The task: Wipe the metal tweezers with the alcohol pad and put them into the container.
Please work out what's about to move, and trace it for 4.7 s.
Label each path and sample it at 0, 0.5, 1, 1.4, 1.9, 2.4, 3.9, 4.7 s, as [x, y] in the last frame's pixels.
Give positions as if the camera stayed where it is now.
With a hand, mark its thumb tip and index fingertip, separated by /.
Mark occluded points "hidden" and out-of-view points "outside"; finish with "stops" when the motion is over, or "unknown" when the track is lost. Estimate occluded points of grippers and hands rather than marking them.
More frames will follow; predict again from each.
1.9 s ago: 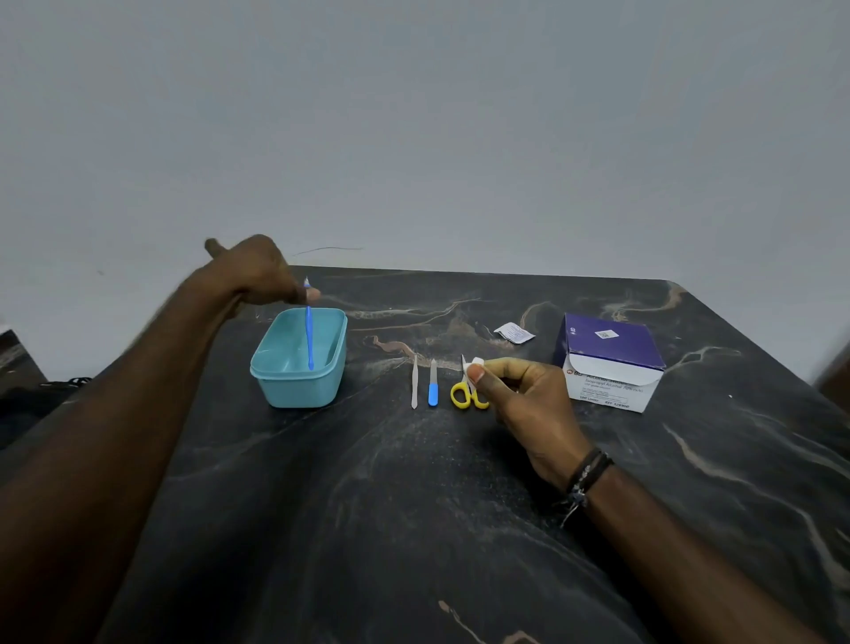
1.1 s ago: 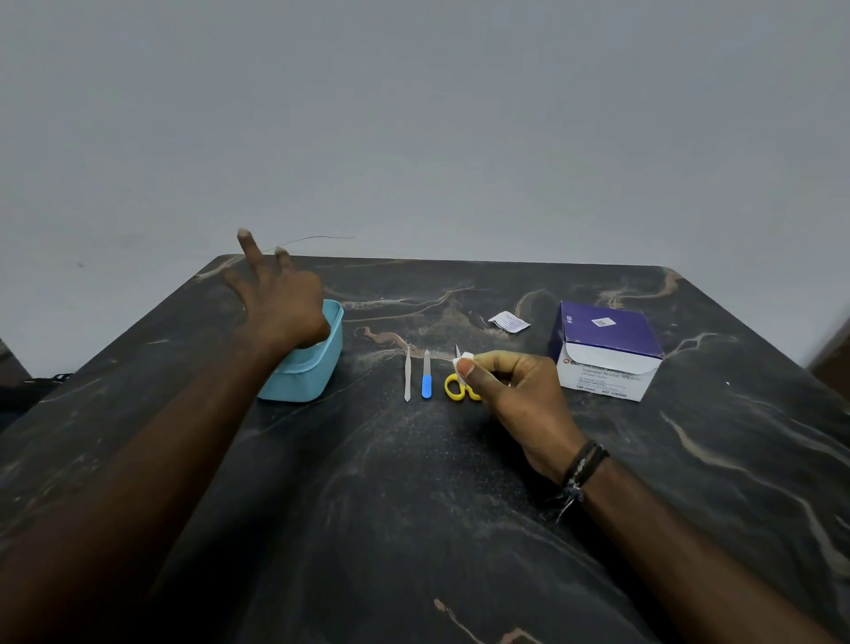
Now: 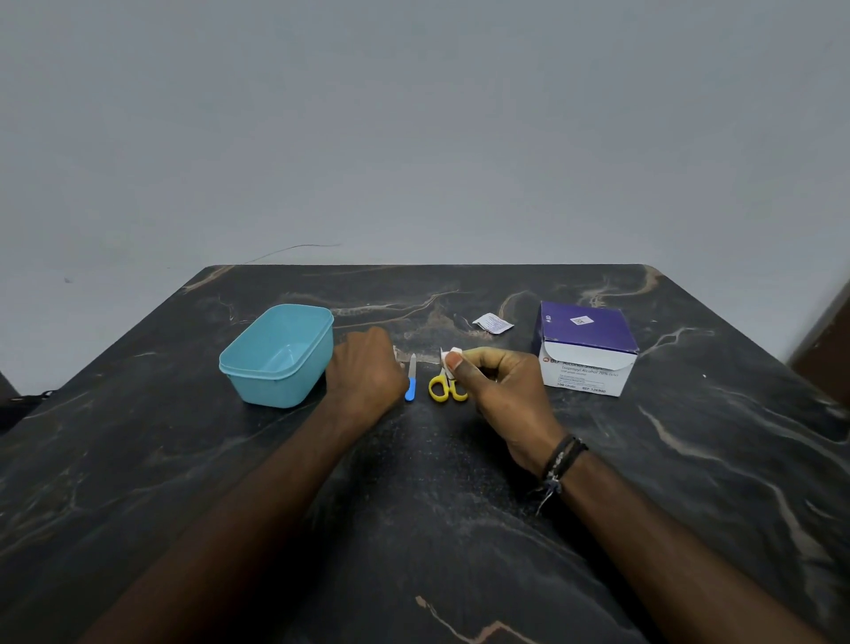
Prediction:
metal tweezers: [396, 356] [402, 346] [440, 355] [441, 356] [448, 359] [449, 363] [452, 350] [452, 362]
left hand: [397, 365]/[382, 363] [391, 361]/[382, 371] [437, 367]/[438, 373] [440, 370]/[438, 372] [448, 375]/[444, 379] [448, 384]/[449, 386] [449, 387]/[442, 380] [451, 401]/[446, 392]
right hand: [449, 352]/[446, 374] [455, 350]/[445, 358] [470, 344]/[462, 343] [461, 351]/[451, 354] [464, 345]/[457, 348] [454, 361]/[446, 373] [460, 351]/[453, 365] [460, 354]/[453, 365]

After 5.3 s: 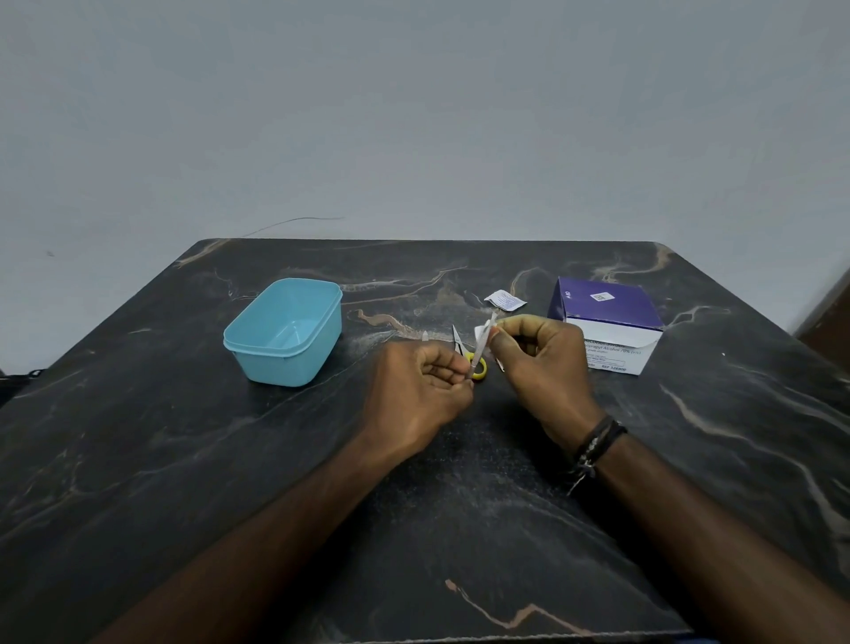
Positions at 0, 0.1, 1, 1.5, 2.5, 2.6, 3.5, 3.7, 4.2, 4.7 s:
white alcohol pad: [482, 333] [492, 328] [472, 346] [488, 332] [478, 343] [493, 332] [503, 315] stops
left hand: [470, 387]/[473, 371] [474, 393]/[478, 376] [463, 383]/[466, 366] [471, 388]/[474, 372] [464, 385]/[468, 370] [471, 389]/[476, 374] [466, 367]/[469, 356] stops
right hand: [489, 328]/[482, 344] [495, 317]/[491, 334] [477, 342]/[470, 356] [492, 325]/[486, 343] [483, 336]/[479, 352] [497, 320]/[494, 342] [510, 308]/[501, 316] [507, 309]/[497, 318] stops

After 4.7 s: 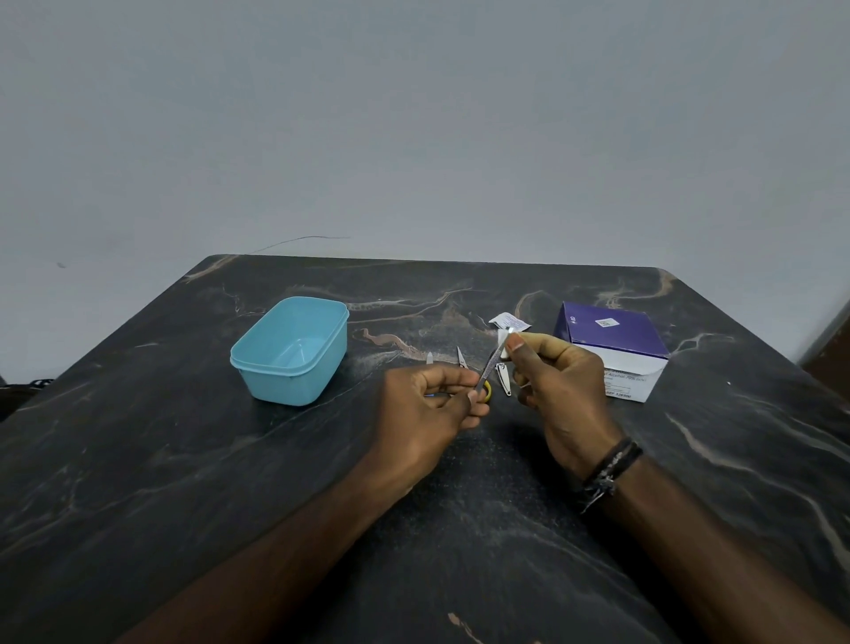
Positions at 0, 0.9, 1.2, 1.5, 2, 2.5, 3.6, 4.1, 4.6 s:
white alcohol pad: [506, 339] [515, 339] [510, 338] [513, 336] [508, 340] [494, 348] [491, 354] [483, 367] [492, 357]
right hand: [509, 335]/[501, 345] [509, 338]/[520, 331] [502, 343]/[503, 330] [509, 335]/[504, 329] [509, 338]/[497, 336] [500, 344]/[494, 345] [496, 350]/[488, 361] [487, 364]/[478, 376] [494, 353]/[486, 368]

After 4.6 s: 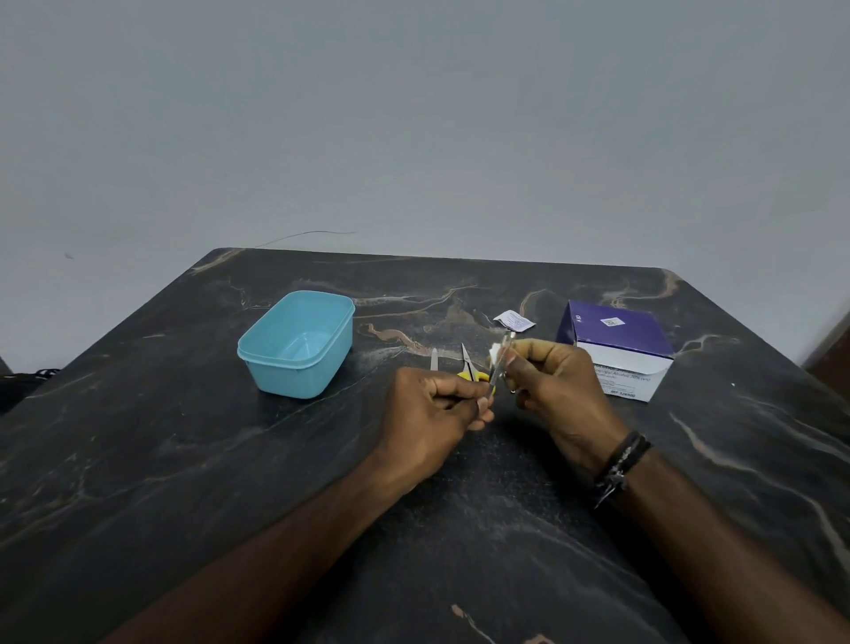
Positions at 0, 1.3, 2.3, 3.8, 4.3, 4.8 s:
metal tweezers: [498, 367] [500, 365] [482, 346] [488, 376] [490, 348] [485, 342]
white alcohol pad: [497, 353] [497, 352] [487, 358] [489, 366] [507, 345] [511, 335]
left hand: [483, 397]/[488, 389] [484, 400]/[488, 391] [485, 387]/[475, 369] [471, 369]/[467, 376] [465, 361]/[466, 366] [467, 356]/[467, 361]
right hand: [499, 350]/[492, 364] [500, 348]/[488, 361] [491, 350]/[482, 357] [498, 363]/[495, 364] [511, 343]/[507, 351] [512, 339]/[503, 338]

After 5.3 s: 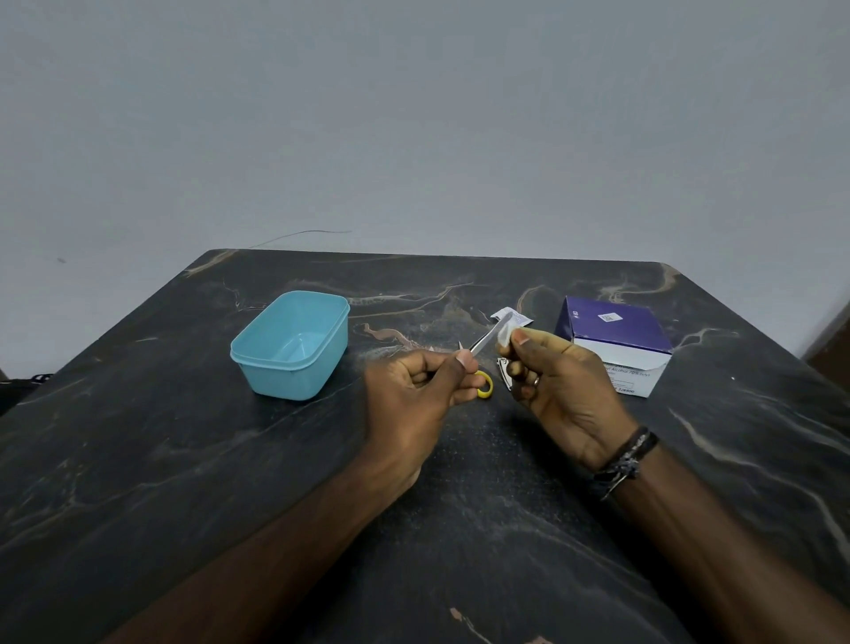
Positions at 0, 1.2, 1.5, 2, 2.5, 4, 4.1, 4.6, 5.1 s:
metal tweezers: [486, 337] [488, 348] [484, 351] [487, 362] [485, 364] [490, 353] [480, 351] [469, 370] [470, 373]
white alcohol pad: [506, 335] [509, 333] [498, 336] [498, 341] [496, 342] [514, 333] [508, 336] [482, 379] [479, 379]
left hand: [466, 355]/[469, 362] [470, 361]/[476, 368] [473, 367]/[476, 373] [481, 375]/[483, 382] [477, 376]/[481, 383] [471, 367]/[477, 372] [453, 358]/[464, 364] [442, 358]/[456, 362] [450, 360]/[459, 363]
right hand: [509, 335]/[498, 339] [512, 337]/[499, 337] [498, 341]/[488, 342] [491, 342]/[487, 356] [491, 343]/[486, 360] [511, 332]/[501, 341] [505, 337]/[499, 346] [479, 378]/[472, 373] [478, 379]/[469, 375]

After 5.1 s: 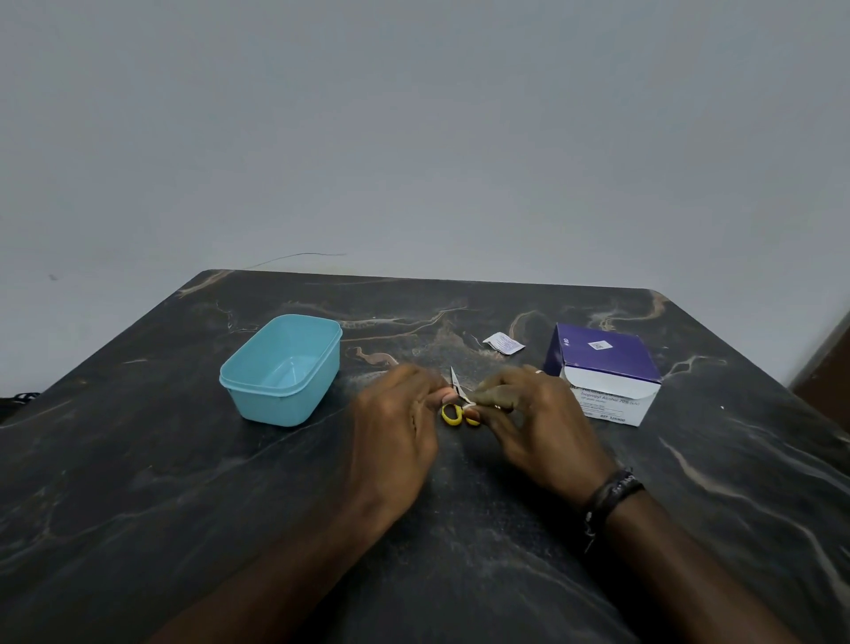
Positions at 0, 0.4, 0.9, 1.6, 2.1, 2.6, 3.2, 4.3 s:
metal tweezers: [461, 401] [455, 390] [457, 389] [455, 388] [452, 397] [450, 389] [458, 383] [452, 357]
white alcohol pad: [470, 406] [471, 393] [478, 389] [487, 377] [459, 397] [475, 385] [483, 376] [458, 392]
left hand: [441, 387]/[450, 391] [436, 374]/[441, 382] [436, 369]/[437, 390] [432, 369]/[436, 392] [435, 376]/[440, 398] [425, 371]/[434, 394] [426, 380]/[439, 403] [446, 378]/[446, 391]
right hand: [469, 407]/[460, 403] [480, 391]/[474, 395] [488, 389]/[479, 395] [489, 379]/[484, 366] [469, 394]/[459, 390] [486, 387]/[478, 381] [483, 377]/[480, 370] [459, 390]/[453, 398]

